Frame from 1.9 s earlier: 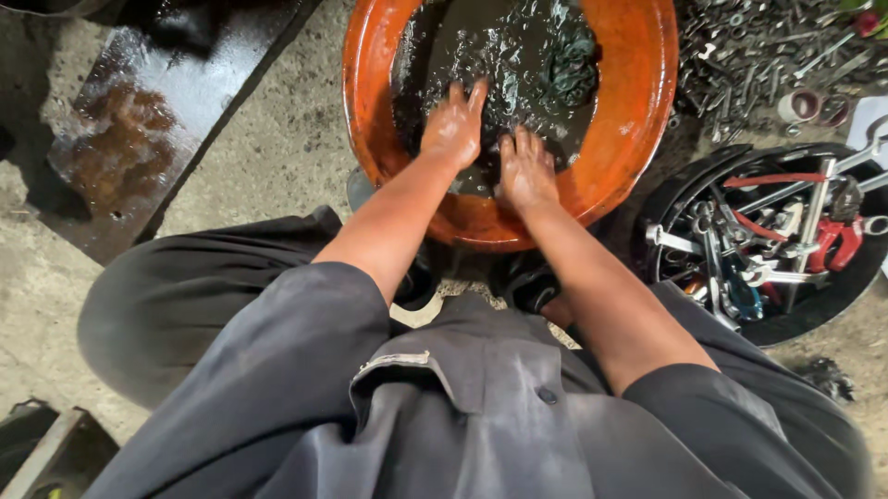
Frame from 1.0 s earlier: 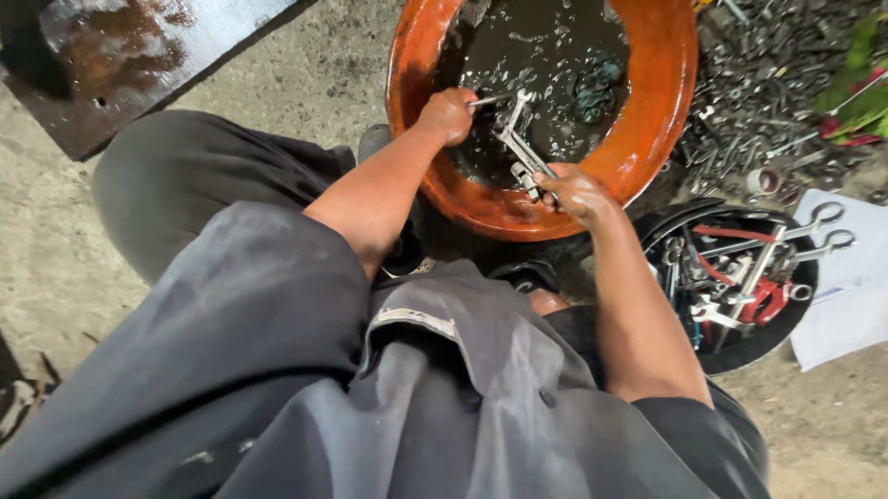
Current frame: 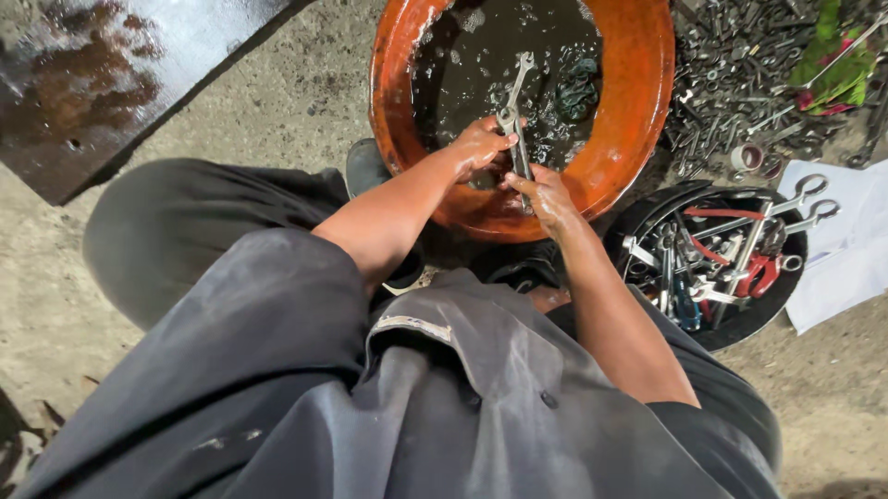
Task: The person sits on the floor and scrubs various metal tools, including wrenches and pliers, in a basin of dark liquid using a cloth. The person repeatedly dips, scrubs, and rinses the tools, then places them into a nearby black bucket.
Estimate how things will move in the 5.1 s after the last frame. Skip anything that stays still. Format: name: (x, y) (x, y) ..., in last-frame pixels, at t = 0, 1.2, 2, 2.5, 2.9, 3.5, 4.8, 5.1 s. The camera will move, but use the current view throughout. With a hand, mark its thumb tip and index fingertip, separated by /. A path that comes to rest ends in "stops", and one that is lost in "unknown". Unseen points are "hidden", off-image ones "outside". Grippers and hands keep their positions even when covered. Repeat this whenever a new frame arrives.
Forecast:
bunch of silver wrenches: (518, 141) (567, 159) (542, 153) (561, 136) (568, 160) (573, 164) (585, 160) (574, 161)
left hand: (514, 138)/(518, 126) (481, 119)/(494, 98) (515, 128)/(504, 121) (531, 120)/(512, 117) (489, 110)/(478, 62) (482, 151)/(495, 141) (477, 153)/(477, 134) (483, 150)/(483, 153)
right hand: (507, 179)/(503, 173) (567, 173)/(547, 166) (523, 181)/(522, 167) (546, 161)/(544, 159) (559, 164)/(546, 188) (552, 179)/(541, 197) (575, 162)/(562, 169) (565, 165)/(552, 171)

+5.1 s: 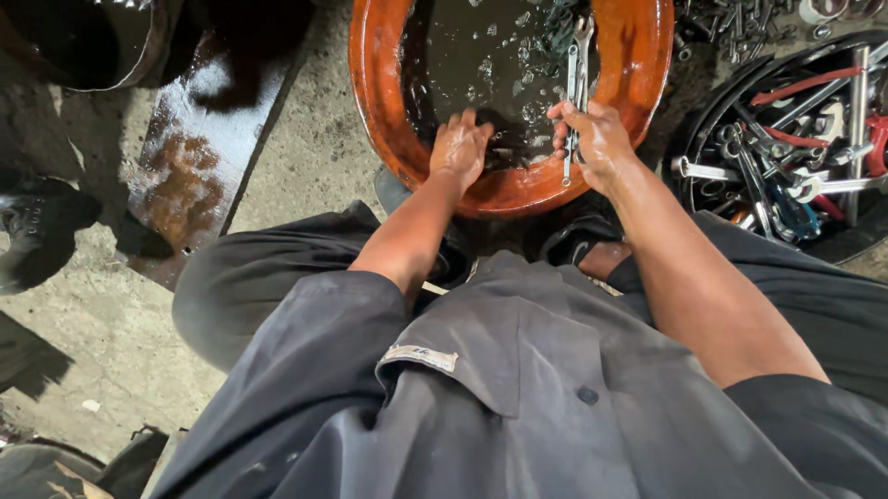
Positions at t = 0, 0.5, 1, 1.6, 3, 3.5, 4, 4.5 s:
bunch of silver wrenches: (574, 94) (574, 100) (482, 88) (475, 68) (535, 64) (640, 32) (840, 79) outside
dark green cloth: (558, 28) (558, 28) (558, 28) (535, 78) hidden (596, 61) stops
left hand: (483, 131)/(487, 133) (497, 95)/(493, 96) (492, 75)/(497, 72) (483, 73)/(497, 72) (546, 77)/(546, 67) (585, 100)/(567, 107) (541, 53)/(537, 55) (528, 52)/(525, 56)
right hand: (565, 105)/(555, 117) (564, 108)/(554, 116) (533, 85)/(538, 62) (531, 93)/(529, 64) (541, 69)/(543, 63) (677, 10)/(651, 8) (868, 59)/outside outside

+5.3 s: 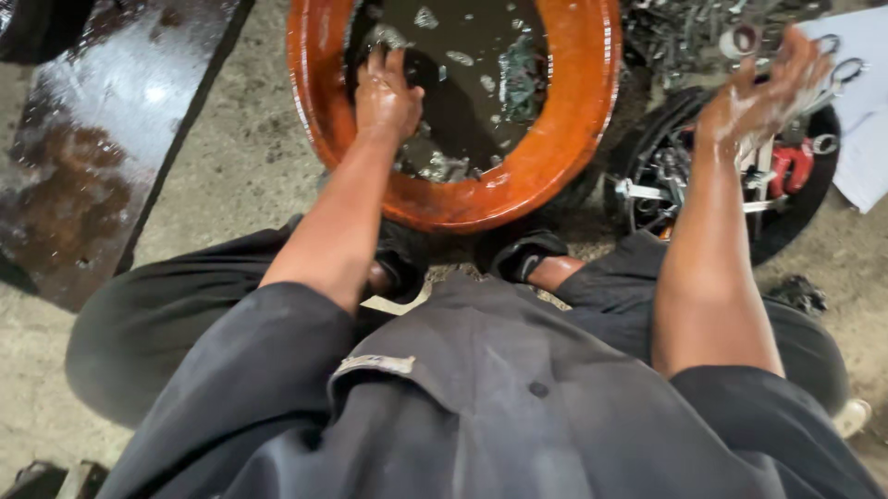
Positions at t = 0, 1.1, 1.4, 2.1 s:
bunch of tools with a purple-handled one: hidden (448, 135) (444, 127) (426, 116)
left hand: (421, 93)/(397, 58) (436, 114)/(419, 97) (434, 110)/(410, 97) (409, 111)/(409, 95)
right hand: (745, 57)/(780, 40) (455, 118)/(451, 98) (450, 105)/(452, 102) (448, 101)/(446, 102)

